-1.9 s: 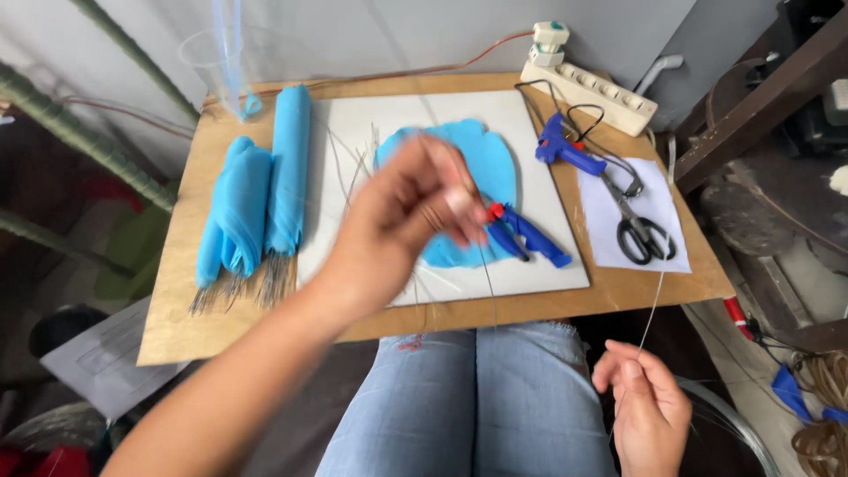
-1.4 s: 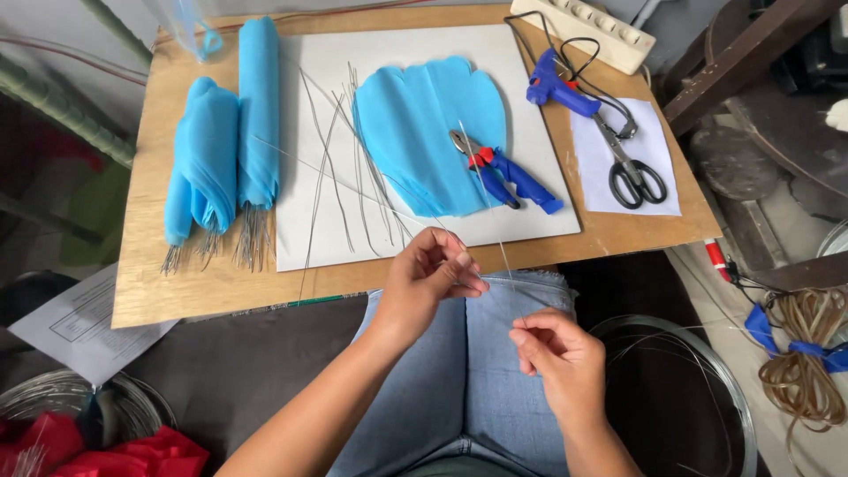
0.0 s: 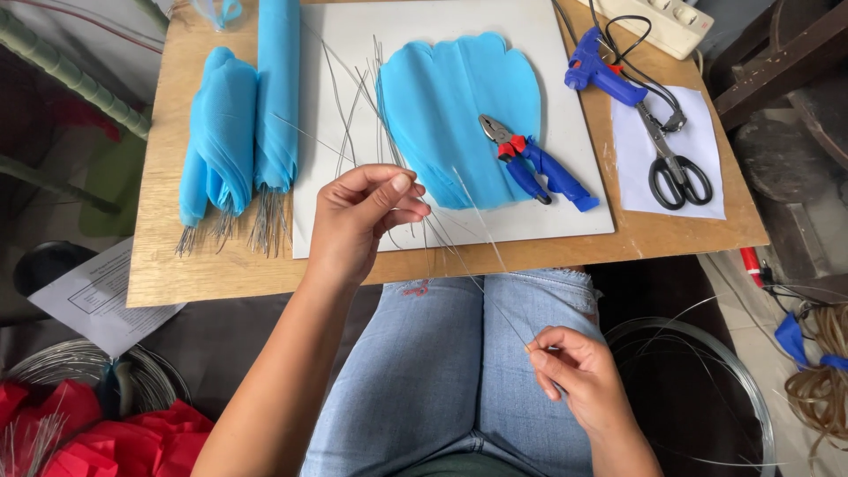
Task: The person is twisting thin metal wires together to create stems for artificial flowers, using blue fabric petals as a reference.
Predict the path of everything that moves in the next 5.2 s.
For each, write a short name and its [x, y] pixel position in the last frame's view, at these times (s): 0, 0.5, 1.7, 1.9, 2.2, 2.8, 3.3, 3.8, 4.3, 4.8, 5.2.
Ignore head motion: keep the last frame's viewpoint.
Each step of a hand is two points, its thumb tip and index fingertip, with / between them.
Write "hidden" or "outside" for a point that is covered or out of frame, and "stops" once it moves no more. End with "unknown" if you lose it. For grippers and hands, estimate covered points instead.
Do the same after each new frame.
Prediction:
blue and red pliers: [529, 160] [529, 160] [517, 157] [524, 152] [537, 236] [523, 294] [528, 320] [529, 317] [521, 316] [530, 311] [520, 304]
short lengths of thin wire: [437, 236] [470, 269] [414, 256] [412, 248] [415, 267] [380, 305] [371, 327] [361, 322] [352, 332] [363, 329] [387, 334]
long strand of silver wire: [533, 338] [517, 333] [438, 244] [440, 234] [447, 239] [469, 267] [474, 280] [475, 292] [478, 302] [479, 285] [481, 278]
left hand: [406, 181]/[412, 180] [449, 226]/[458, 232] [424, 253]/[429, 250] [421, 247]/[439, 244] [429, 256]/[442, 252] [447, 279]/[463, 274] [448, 299]/[467, 286] [449, 309]/[469, 297] [455, 316]/[474, 304] [454, 304]/[472, 297] [459, 293]/[475, 295]
right hand: [532, 356]/[532, 354] [516, 350]/[521, 349] [515, 186]/[535, 168] [529, 174]/[540, 169] [558, 241]/[538, 233] [555, 301]/[518, 304] [553, 334]/[514, 300] [542, 343]/[519, 300] [534, 341]/[518, 301] [550, 327]/[518, 294] [542, 324]/[522, 323]

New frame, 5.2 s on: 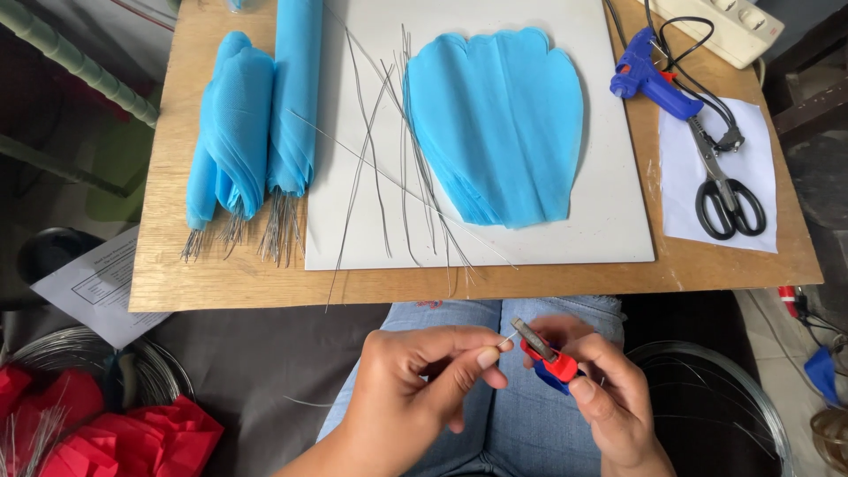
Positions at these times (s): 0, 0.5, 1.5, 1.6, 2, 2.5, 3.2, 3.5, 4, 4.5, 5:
blue and red pliers: [556, 363] [558, 359] [544, 336] [537, 308] [546, 233] [533, 153] [545, 178] stops
short lengths of thin wire: [404, 391] [406, 384] [450, 307] [445, 272] [442, 226] [436, 191] [486, 219] [486, 232] [479, 237] [467, 225] [472, 231]
left hand: [489, 350]/[507, 349] [490, 340]/[506, 338] [477, 301]/[493, 296] [469, 267]/[484, 266] [455, 212]/[459, 214] [420, 177]/[434, 176] [481, 185]/[489, 165] [503, 238]/[494, 220] [482, 222]/[481, 207] [464, 205]/[471, 195] [474, 227]/[476, 217]
right hand: [578, 383]/[552, 372] [584, 380]/[556, 366] [557, 354]/[553, 351] [547, 328]/[551, 331] [562, 244]/[570, 258] [531, 170]/[545, 176] [503, 285]/[482, 289] [511, 293]/[491, 273] [508, 287]/[502, 270] stops

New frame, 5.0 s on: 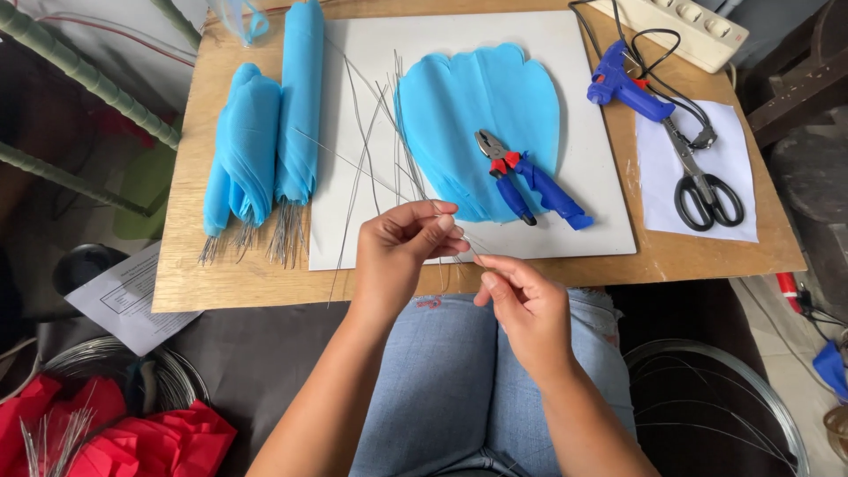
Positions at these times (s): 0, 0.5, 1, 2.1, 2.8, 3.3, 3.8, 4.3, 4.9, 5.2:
short lengths of thin wire: [453, 225] [459, 235] [457, 227] [472, 243] [451, 234] [425, 213] [399, 190] [415, 198] [384, 187] [389, 194]
left hand: [454, 220]/[456, 212] [469, 236]/[465, 213] [470, 238]/[467, 217] [487, 256]/[489, 243] [462, 233]/[465, 234] [458, 229]/[462, 234] [444, 224]/[442, 221] [449, 230]/[444, 222] [426, 218]/[427, 216] [412, 213]/[413, 208]
right hand: [489, 276]/[478, 259] [485, 282]/[471, 262] [481, 288]/[470, 270] [486, 285]/[471, 284] [492, 282]/[481, 268] [488, 287]/[477, 272] [491, 285]/[473, 266] [491, 291]/[475, 268] [494, 285]/[478, 266] [504, 300]/[484, 283]

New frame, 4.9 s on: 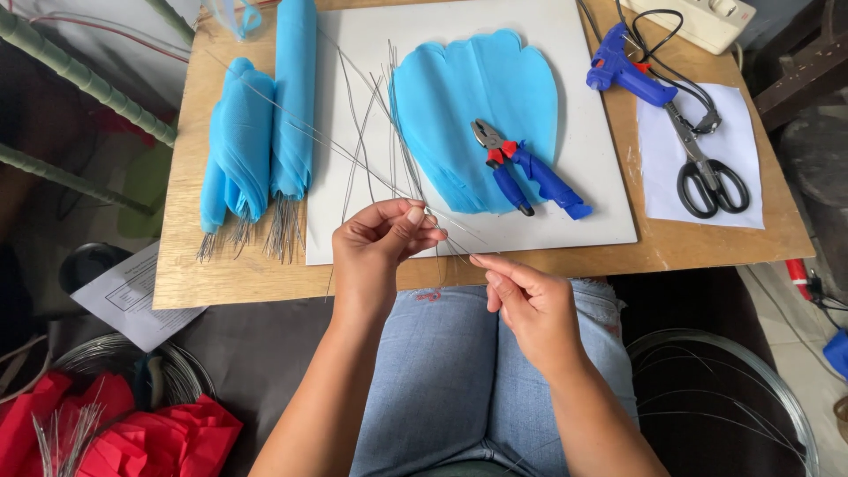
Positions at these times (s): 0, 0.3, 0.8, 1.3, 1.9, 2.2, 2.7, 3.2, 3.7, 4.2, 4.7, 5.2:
short lengths of thin wire: [378, 179] [383, 186] [461, 270] [434, 251] [437, 241] [436, 243] [383, 219] [338, 240] hidden hidden hidden [371, 229]
long strand of silver wire: hidden hidden hidden hidden hidden hidden hidden hidden hidden [604, 426] [482, 241] [419, 289]
left hand: [420, 209]/[421, 208] [405, 204]/[407, 199] [466, 271]/[468, 267] [432, 253]/[438, 248] [438, 250]/[444, 245] [441, 250]/[444, 245] [371, 202]/[374, 197] [286, 249]/[310, 225] [410, 363]/[440, 361] [218, 285]/[244, 268] [364, 262]/[386, 261] [359, 211]/[376, 213]
right hand: [492, 276]/[475, 257] [501, 291]/[482, 275] [500, 336]/[478, 308] [480, 335]/[466, 303] [489, 323]/[481, 293] [486, 327]/[476, 297] [488, 331]/[469, 312] [526, 312]/[516, 316] [501, 346]/[499, 300] [605, 437]/[608, 444] [481, 237]/[484, 253] [425, 297]/[426, 289]

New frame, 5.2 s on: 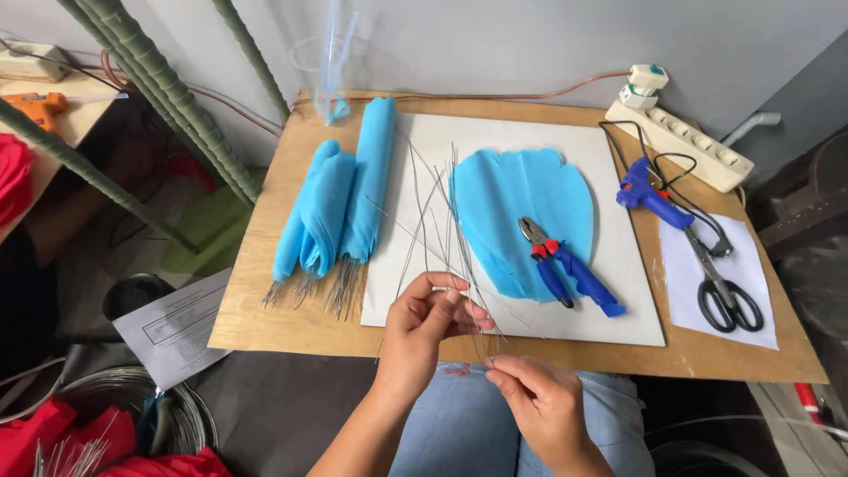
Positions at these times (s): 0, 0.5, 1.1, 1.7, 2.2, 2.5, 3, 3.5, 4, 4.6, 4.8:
short lengths of thin wire: [461, 305] [467, 311] [482, 328] [499, 342] [492, 325] [475, 298] [485, 295] [528, 335] [522, 337] [499, 364] [503, 361]
long strand of silver wire: [493, 364] [500, 384] [525, 389] [526, 392] [529, 391] [540, 401] [538, 423] [548, 415] [549, 434] [555, 446] [557, 448]
left hand: [454, 289]/[465, 292] [474, 287]/[493, 290] [503, 311]/[500, 312] [529, 336]/[524, 319] [526, 336]/[517, 315] [516, 306]/[506, 286] [514, 283]/[513, 269] [534, 308]/[548, 317] [540, 337]/[555, 319] [532, 352]/[524, 321] [539, 345]/[532, 313]
right hand: [491, 373]/[492, 365] [510, 394]/[497, 387] [532, 389]/[518, 389] [535, 398]/[518, 394] [539, 403]/[522, 393] [543, 415]/[524, 405] [543, 446]/[522, 432] [554, 421]/[540, 411] [551, 445]/[536, 436] [556, 463]/[548, 449] [558, 463]/[549, 448]

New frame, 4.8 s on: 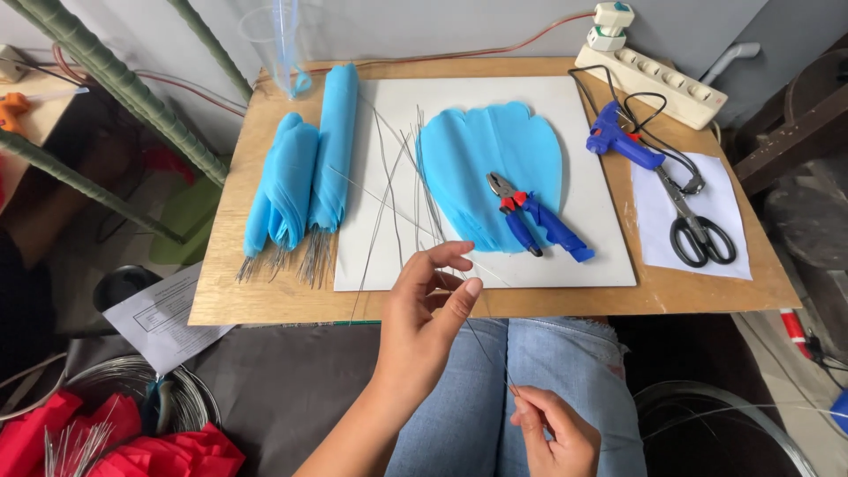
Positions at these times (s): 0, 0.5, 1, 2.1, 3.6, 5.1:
short lengths of thin wire: [457, 307] [463, 307] [453, 297] [488, 279] [493, 306] [472, 295]
long strand of silver wire: [510, 383] [511, 380] [509, 373] [516, 299] [502, 328] [499, 343]
left hand: [476, 282]/[472, 254] [473, 281]/[479, 285] [474, 286]/[473, 286] [498, 284]/[498, 276] [494, 308]/[497, 294] [479, 312]/[483, 302]
right hand: [522, 401]/[513, 389] [522, 398]/[515, 388] [517, 392]/[509, 378] [520, 319]/[515, 296] [507, 337]/[501, 334] [515, 364]/[499, 340]

